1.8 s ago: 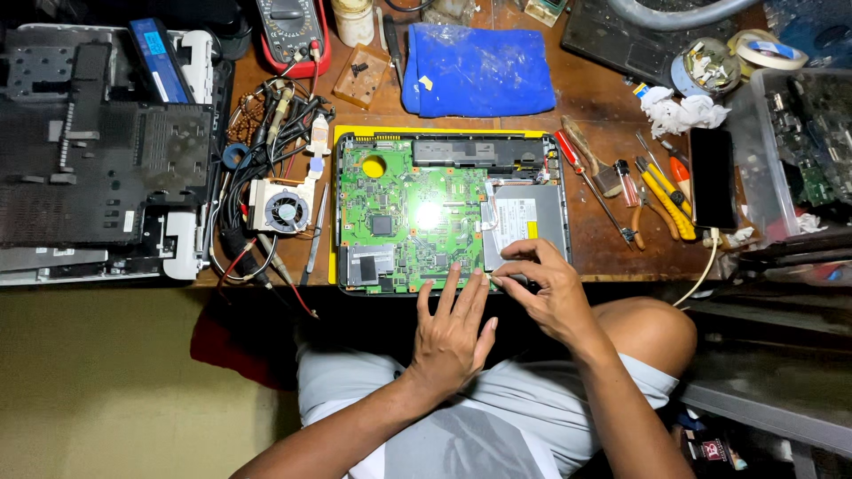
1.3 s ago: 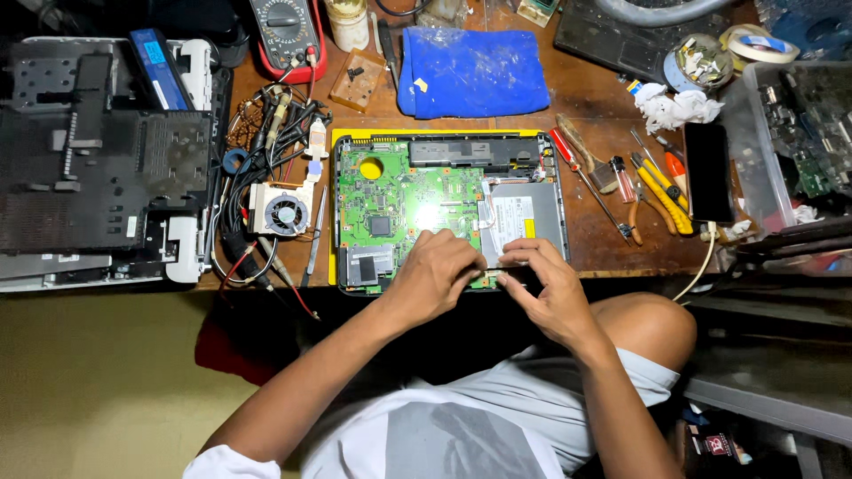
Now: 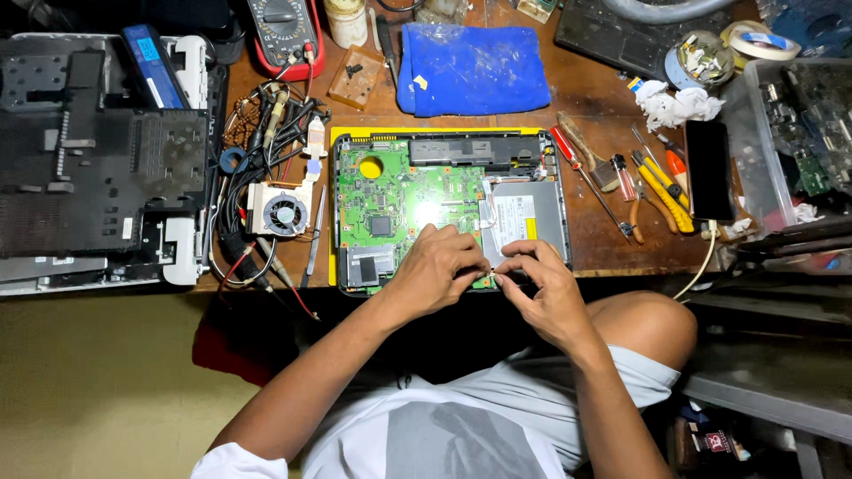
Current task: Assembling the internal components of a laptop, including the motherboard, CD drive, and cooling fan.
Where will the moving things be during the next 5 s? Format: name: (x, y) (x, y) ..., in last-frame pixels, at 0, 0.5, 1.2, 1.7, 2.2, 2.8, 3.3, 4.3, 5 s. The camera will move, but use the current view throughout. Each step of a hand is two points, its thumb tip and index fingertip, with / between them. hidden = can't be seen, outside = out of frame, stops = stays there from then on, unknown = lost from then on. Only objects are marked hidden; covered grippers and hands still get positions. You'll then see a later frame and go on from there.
left hand: (482, 273)/(482, 274) (486, 278)/(479, 270) (486, 275)/(486, 270) (487, 273)/(487, 270) (480, 268)/(484, 270) (480, 264)/(482, 263) (434, 248)/(410, 197) (347, 212)/(333, 180) (348, 235)/(342, 220)
right hand: (498, 277)/(500, 271) (496, 275)/(495, 273) (496, 296)/(500, 287) (488, 295)/(490, 283) (492, 293)/(487, 282) (494, 293)/(518, 260) (480, 295)/(490, 266) (511, 226)/(529, 192) (544, 228)/(570, 205)

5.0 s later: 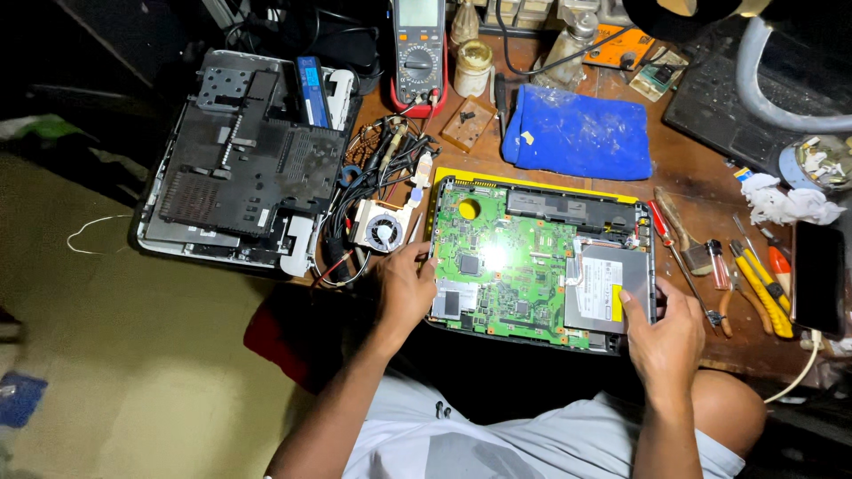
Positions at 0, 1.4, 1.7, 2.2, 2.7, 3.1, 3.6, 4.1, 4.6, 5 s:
black laptop base with green motherboard: (543, 266) (539, 265) (538, 264) (538, 265) (539, 266) (545, 263) (562, 256) (595, 207) (576, 242) (561, 254)
left hand: (434, 262)/(431, 247) (449, 201)/(437, 202) (449, 202)/(438, 203) (438, 203)/(436, 203) (442, 216)/(435, 204) (455, 222)/(439, 191) (464, 211)/(451, 189) (454, 194)/(441, 183) (435, 219)/(447, 215) (439, 247)/(444, 238)
right hand: (626, 296)/(657, 279) (623, 294)/(659, 282) (623, 293)/(659, 282) (625, 296)/(659, 283) (624, 299)/(657, 289) (627, 296)/(665, 282) (641, 294)/(670, 278) (673, 236)/(701, 240) (668, 255)/(684, 243) (669, 272)/(682, 248)

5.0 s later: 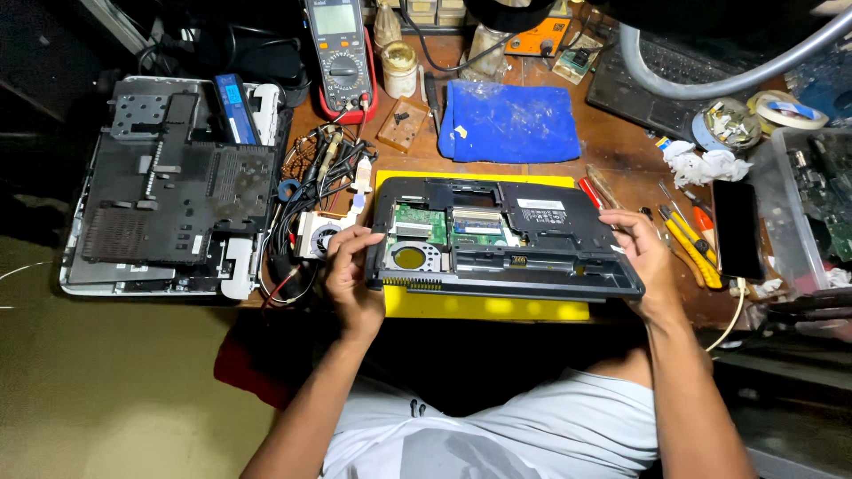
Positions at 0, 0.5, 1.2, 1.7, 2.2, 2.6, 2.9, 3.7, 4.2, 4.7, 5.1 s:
black laptop base with green motherboard: (501, 239) (496, 248) (487, 253) stops
cooling fan with copper heat pipe: (322, 237) (322, 237) (322, 237) (322, 237) (322, 237) (322, 237) (322, 237) (322, 237) (322, 235) (325, 224) (362, 249)
left hand: (379, 249)/(380, 239) (369, 302)/(375, 254) (394, 265)/(373, 246) (394, 267)/(381, 245) (393, 270)/(382, 244) (386, 268)/(379, 243) (407, 251)/(414, 232) (390, 273)/(399, 260) (339, 244)/(291, 218) (320, 211)/(309, 191) (383, 243)/(384, 229)
right hand: (601, 242)/(609, 218) (601, 234)/(598, 222) (575, 237)/(592, 225) (567, 238)/(584, 225) (564, 239)/(580, 224) (575, 246)/(589, 228) (558, 266)/(565, 253) (462, 265)/(463, 256) (416, 272)/(417, 266) (457, 258)/(452, 253) (500, 246)/(491, 236)

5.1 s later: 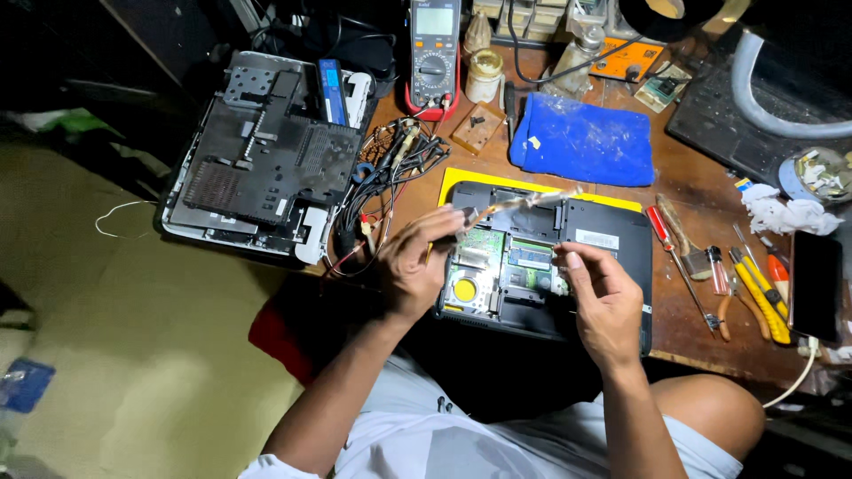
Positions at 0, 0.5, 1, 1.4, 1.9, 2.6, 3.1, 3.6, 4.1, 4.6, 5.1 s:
cooling fan with copper heat pipe: (442, 237) (489, 270) (508, 201) (506, 237) (481, 273) (475, 284) (474, 286) (478, 286) (481, 290) stops
left hand: (459, 236)/(466, 222) (488, 308)/(521, 301) (482, 223)/(494, 217) (475, 248)/(483, 211) (478, 243)/(481, 232) (490, 276)/(489, 256) (483, 269)/(488, 264) (480, 264)/(493, 255) (489, 281)/(490, 265) (474, 277)/(489, 270) (489, 279)/(487, 269)
right hand: (572, 258)/(564, 246) (542, 279)/(539, 260) (560, 225)/(559, 205) (561, 248)/(559, 231) (533, 268)/(528, 256) (520, 275)/(516, 263) (520, 276)/(513, 267) (569, 280)/(567, 267) (552, 284)/(556, 270) (554, 281)/(553, 273) (570, 285)/(573, 276)

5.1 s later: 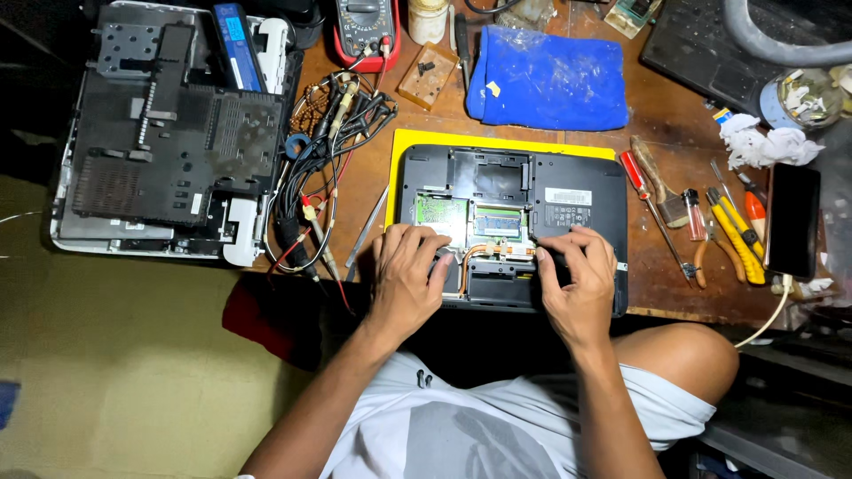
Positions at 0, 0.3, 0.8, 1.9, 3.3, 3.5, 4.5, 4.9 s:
left hand: (449, 256)/(447, 245) (467, 266)/(461, 252) (463, 252)/(460, 250) (491, 311)/(467, 238) (408, 257)/(396, 238) (401, 260)/(395, 235) (418, 274)/(406, 247) (412, 272)/(409, 269)
right hand: (538, 251)/(541, 242) (554, 251)/(555, 246) (548, 245)/(550, 238) (516, 270)/(528, 242) (486, 231)/(496, 219) (416, 238)/(419, 233) (424, 232)/(429, 219) (405, 243)/(404, 239)

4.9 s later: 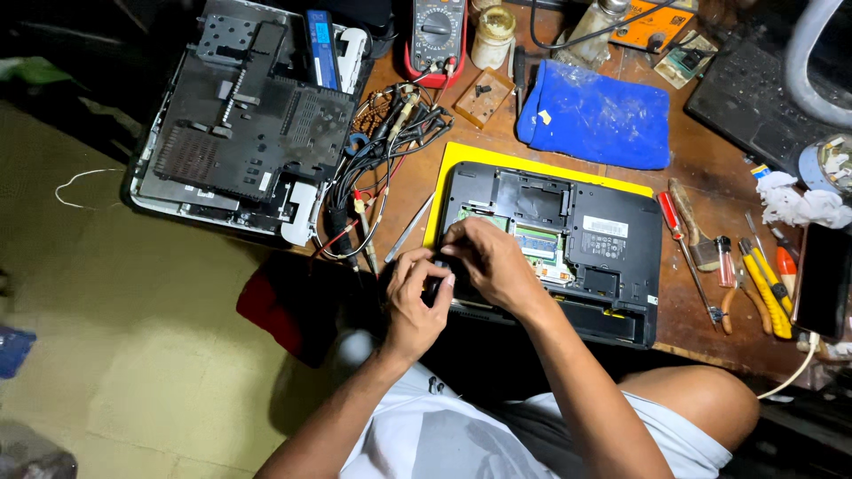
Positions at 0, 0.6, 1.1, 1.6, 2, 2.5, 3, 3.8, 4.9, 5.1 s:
cooling fan with copper heat pipe: (463, 282) (466, 280) (470, 283) (471, 281) (486, 286) (489, 284) (497, 280) (493, 278) (504, 271) (503, 273)
red-handled screwdriver: (682, 245) (682, 245) (682, 245) (682, 245) (682, 245) (682, 245) (682, 245) (682, 245) (710, 247) (750, 227)
left hand: (448, 278)/(446, 274) (450, 267)/(441, 247) (466, 254)/(459, 253) (461, 247)/(456, 247) (492, 280)/(495, 268) (485, 275)/(498, 262) (498, 284)/(514, 272) (489, 290)/(513, 273) (499, 288)/(526, 268) (497, 287)/(523, 269)
right hand: (446, 250)/(446, 246) (475, 272)/(485, 271) (499, 288)/(509, 261) (501, 295)/(502, 276) (545, 292)/(550, 274) (569, 293)/(571, 276) (562, 297)/(561, 283) (557, 295)/(553, 276) (717, 289)/(715, 287) (723, 265)/(711, 251)

